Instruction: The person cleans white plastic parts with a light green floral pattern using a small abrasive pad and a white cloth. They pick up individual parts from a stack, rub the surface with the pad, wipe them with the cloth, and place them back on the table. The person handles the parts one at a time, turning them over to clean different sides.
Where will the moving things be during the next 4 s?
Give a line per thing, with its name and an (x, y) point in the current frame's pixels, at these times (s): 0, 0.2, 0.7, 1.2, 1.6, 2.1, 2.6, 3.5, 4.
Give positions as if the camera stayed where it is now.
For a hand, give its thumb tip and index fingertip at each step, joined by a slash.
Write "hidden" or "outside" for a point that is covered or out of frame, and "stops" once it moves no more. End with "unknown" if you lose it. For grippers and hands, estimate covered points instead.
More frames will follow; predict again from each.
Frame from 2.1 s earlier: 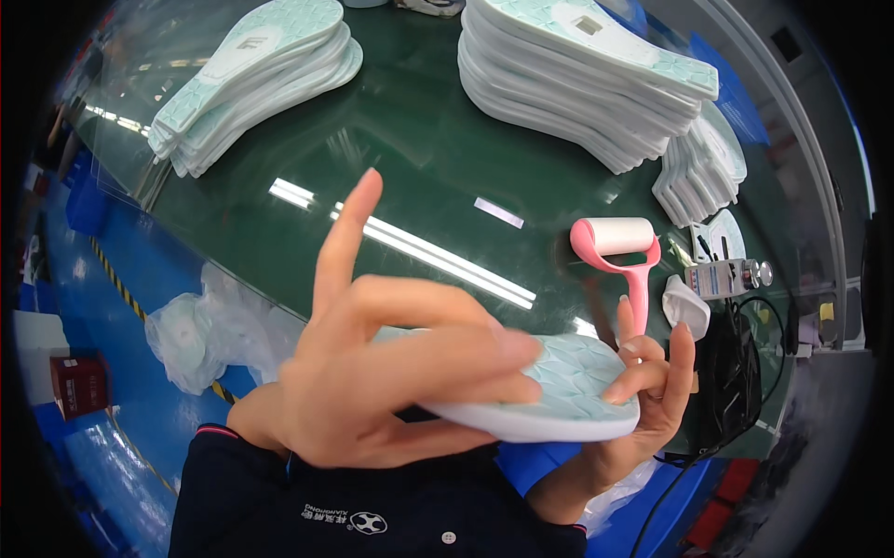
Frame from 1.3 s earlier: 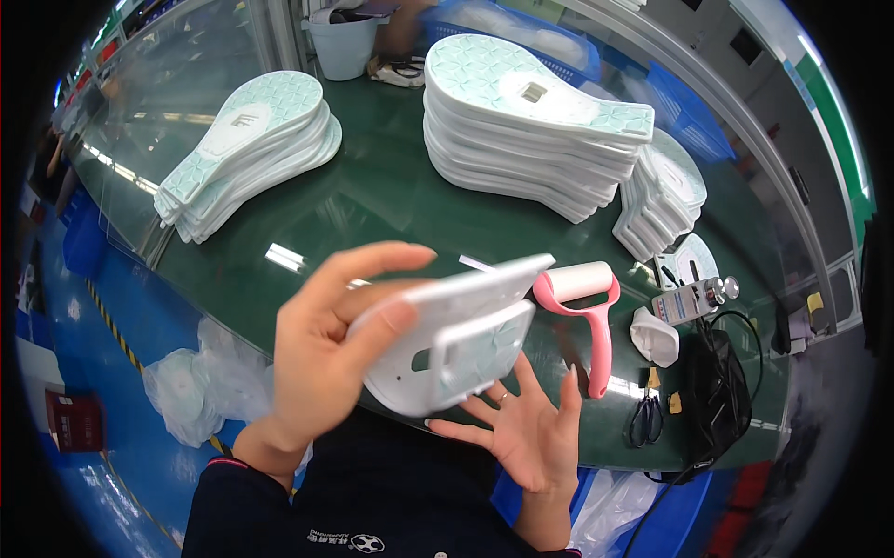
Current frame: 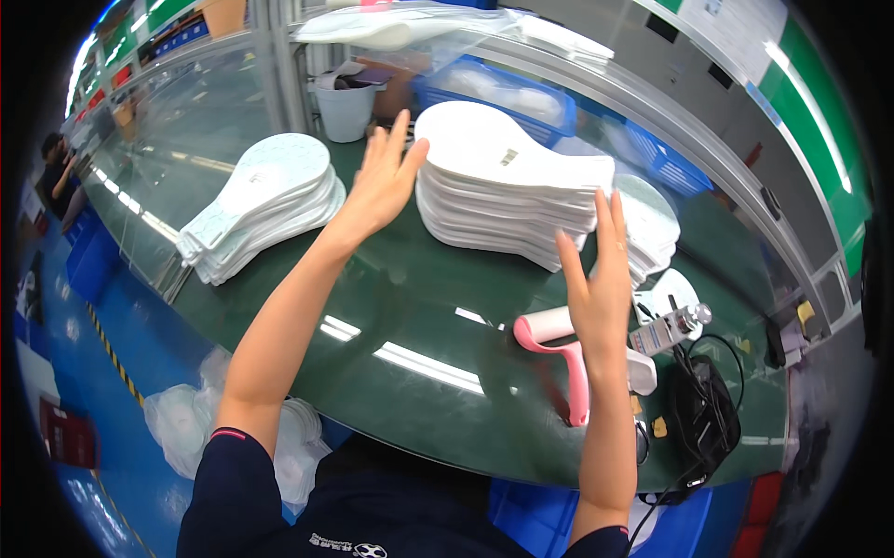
white paddle-shaped part with green floral pattern: (257, 186) (257, 186) (255, 161) (446, 371) (500, 388) (523, 393) (535, 403) stops
left hand: (425, 150)/(396, 117) (314, 182)/(291, 150) (238, 138)/(239, 138) (452, 448)/(459, 400) (433, 428)/(433, 362) (439, 435)/(451, 380) (439, 485)/(462, 392) (437, 470)/(459, 378) (441, 483)/(465, 391)
right hand: (569, 241)/(602, 197) (536, 346)/(559, 288) (497, 418)/(510, 373) (465, 464)/(493, 373) (604, 423)/(572, 384) (573, 461)/(647, 428) (597, 481)/(657, 443) (621, 489)/(651, 439) (646, 479)/(638, 426)

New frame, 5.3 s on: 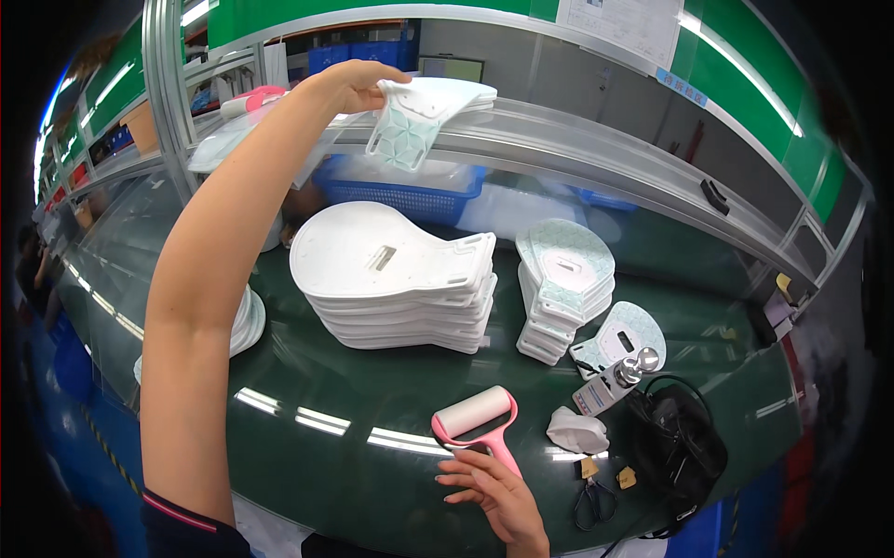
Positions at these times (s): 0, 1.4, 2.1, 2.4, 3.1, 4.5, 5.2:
white paddle-shaped part with green floral pattern: (422, 112) (445, 92) (385, 102) (385, 102) hidden hidden hidden
white paddle-shaped part with green floral pattern: (240, 310) (240, 310) (240, 310) (171, 324) (274, 466) (460, 495) (456, 496)
left hand: (404, 76)/(401, 83) (436, 98)/(429, 90) (214, 308)/(203, 282) (206, 323)/(203, 303) (254, 454)/(255, 434) (316, 546)/(327, 524) (320, 541)/(326, 521)
right hand: (480, 473)/(456, 455) (475, 467)/(460, 452) (467, 494)/(455, 475) (439, 507)/(425, 489) (356, 533)/(368, 471) (503, 553)/(581, 511) (559, 539)/(568, 498)

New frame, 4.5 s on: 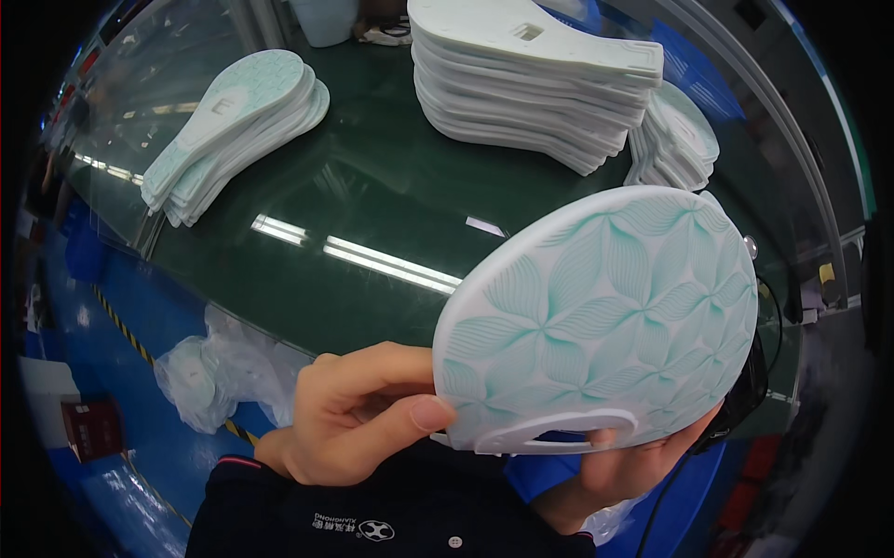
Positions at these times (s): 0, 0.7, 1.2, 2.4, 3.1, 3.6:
white paddle-shaped part with green floral pattern: (594, 332) (590, 332) (593, 330) (502, 319) (513, 371) (526, 401)
small yellow abrasive pad: hidden hidden hidden (679, 359) (616, 472) (592, 470)
left hand: (434, 411)/(460, 364) (429, 401)/(446, 360) (431, 405)/(447, 364) (424, 357)/(455, 314) (459, 407)/(487, 366) (478, 437)/(500, 397)
right hand: (639, 418)/(706, 378) (689, 407)/(693, 360) (678, 421)/(706, 378) (687, 359)/(699, 349) (596, 457)/(639, 445) (535, 458)/(601, 460)

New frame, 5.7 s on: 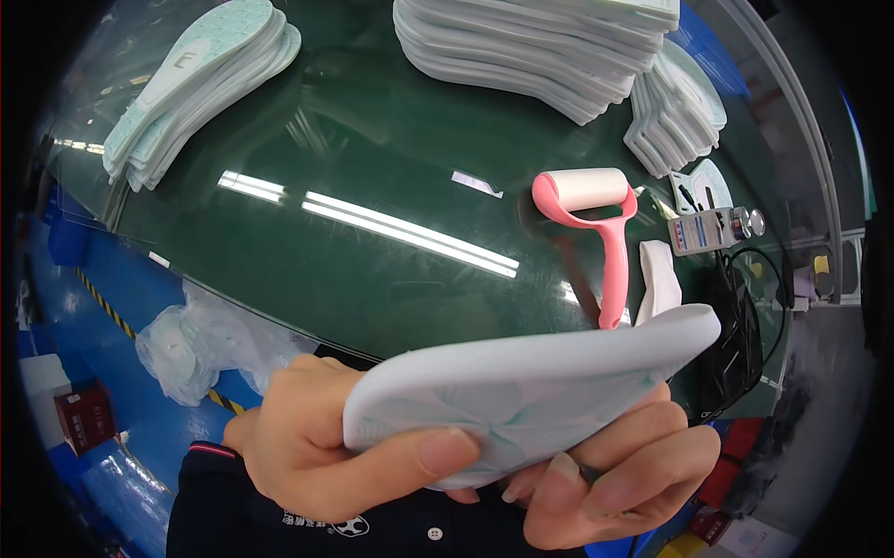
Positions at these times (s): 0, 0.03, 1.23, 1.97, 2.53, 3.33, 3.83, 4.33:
white paddle-shaped part with green floral pattern: (520, 398) (517, 397) (505, 380) (507, 378) (509, 376) (509, 382) (506, 383) (502, 393)
small yellow abrasive pad: (590, 477) (587, 474) (597, 470) (596, 470) (596, 466) (596, 472) (614, 465) (590, 488)
left hand: (458, 448)/(477, 410) (457, 447)/(474, 411) (451, 429)/(475, 399) (458, 425)/(484, 392) (456, 416)/(484, 385) (458, 416)/(483, 377) (456, 414)/(481, 384) (446, 411)/(470, 411)
right hand: (535, 462)/(625, 470) (536, 457)/(623, 465) (551, 435)/(573, 471) (541, 424)/(564, 462) (549, 413)/(583, 450) (543, 412)/(571, 455) (557, 424)/(619, 442) (541, 473)/(613, 481)

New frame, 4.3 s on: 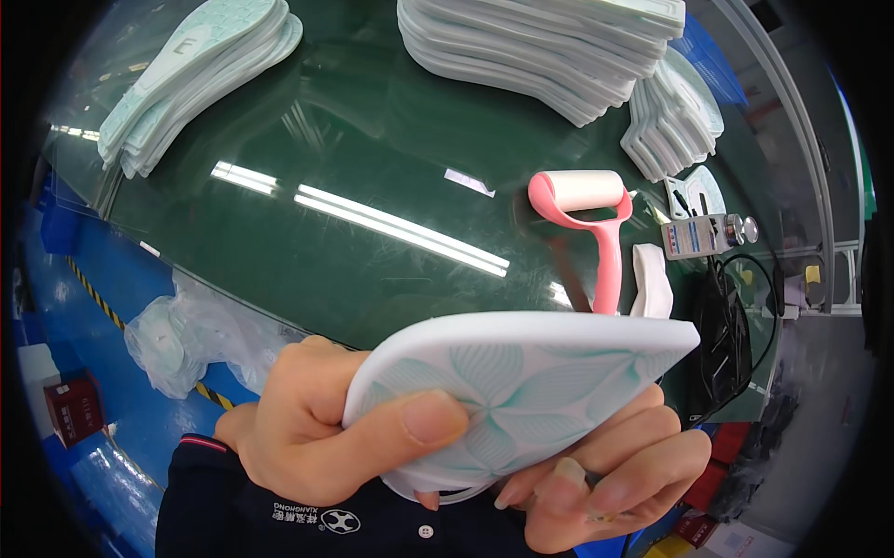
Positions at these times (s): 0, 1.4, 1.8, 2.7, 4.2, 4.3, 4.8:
small yellow abrasive pad: (592, 491) (594, 474) (581, 473) (594, 468) (601, 462) (601, 483) (586, 480)
left hand: (449, 411)/(471, 411) (452, 423)/(474, 408) (455, 405)/(481, 397) (465, 398)/(483, 383) (462, 399)/(483, 391) (466, 401)/(492, 396) (452, 408)/(485, 405)
right hand: (543, 475)/(615, 484) (550, 440)/(574, 474) (550, 427)/(574, 464) (545, 419)/(580, 449) (548, 435)/(600, 457) (561, 457)/(614, 476) (545, 445)/(601, 472)

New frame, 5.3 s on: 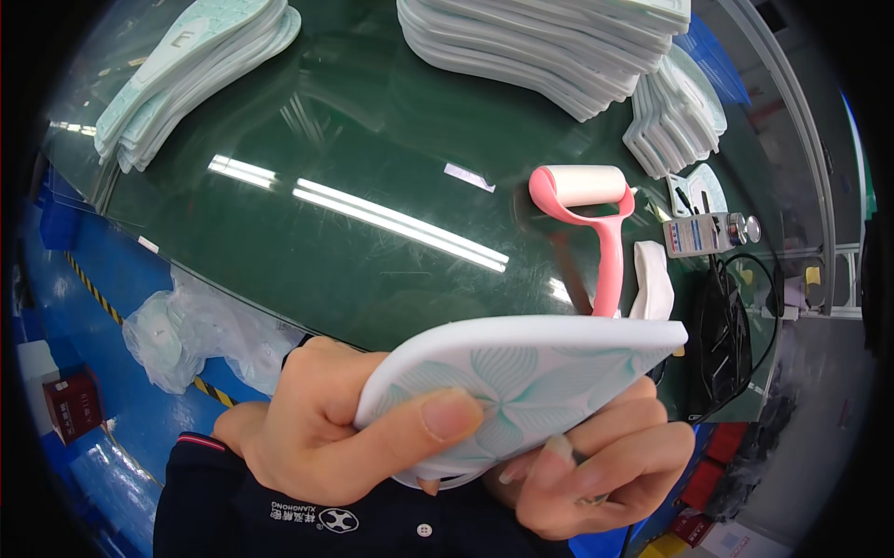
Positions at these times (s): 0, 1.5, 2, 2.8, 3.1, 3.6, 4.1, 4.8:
white paddle-shaped part with green floral pattern: (508, 391) (467, 246) (434, 231) (410, 230) (389, 236) (435, 234) (455, 233) (463, 228)
small yellow abrasive pad: (587, 485) hidden (598, 514) (581, 502) (557, 494) (569, 489) (572, 481) (577, 479)
left hand: (462, 417)/(488, 406) (430, 366)/(462, 291) (455, 440)/(446, 330) (444, 418)/(444, 328) (437, 422)/(447, 347) (466, 449)/(492, 417) (459, 425)/(462, 357) (467, 423)/(470, 353)
right hand: (541, 436)/(575, 476) (747, 319)/(756, 297) (540, 495)/(629, 476) (521, 454)/(599, 452) (523, 420)/(595, 432) (510, 431)/(580, 437) (515, 418)/(584, 428) (504, 418)/(575, 428)

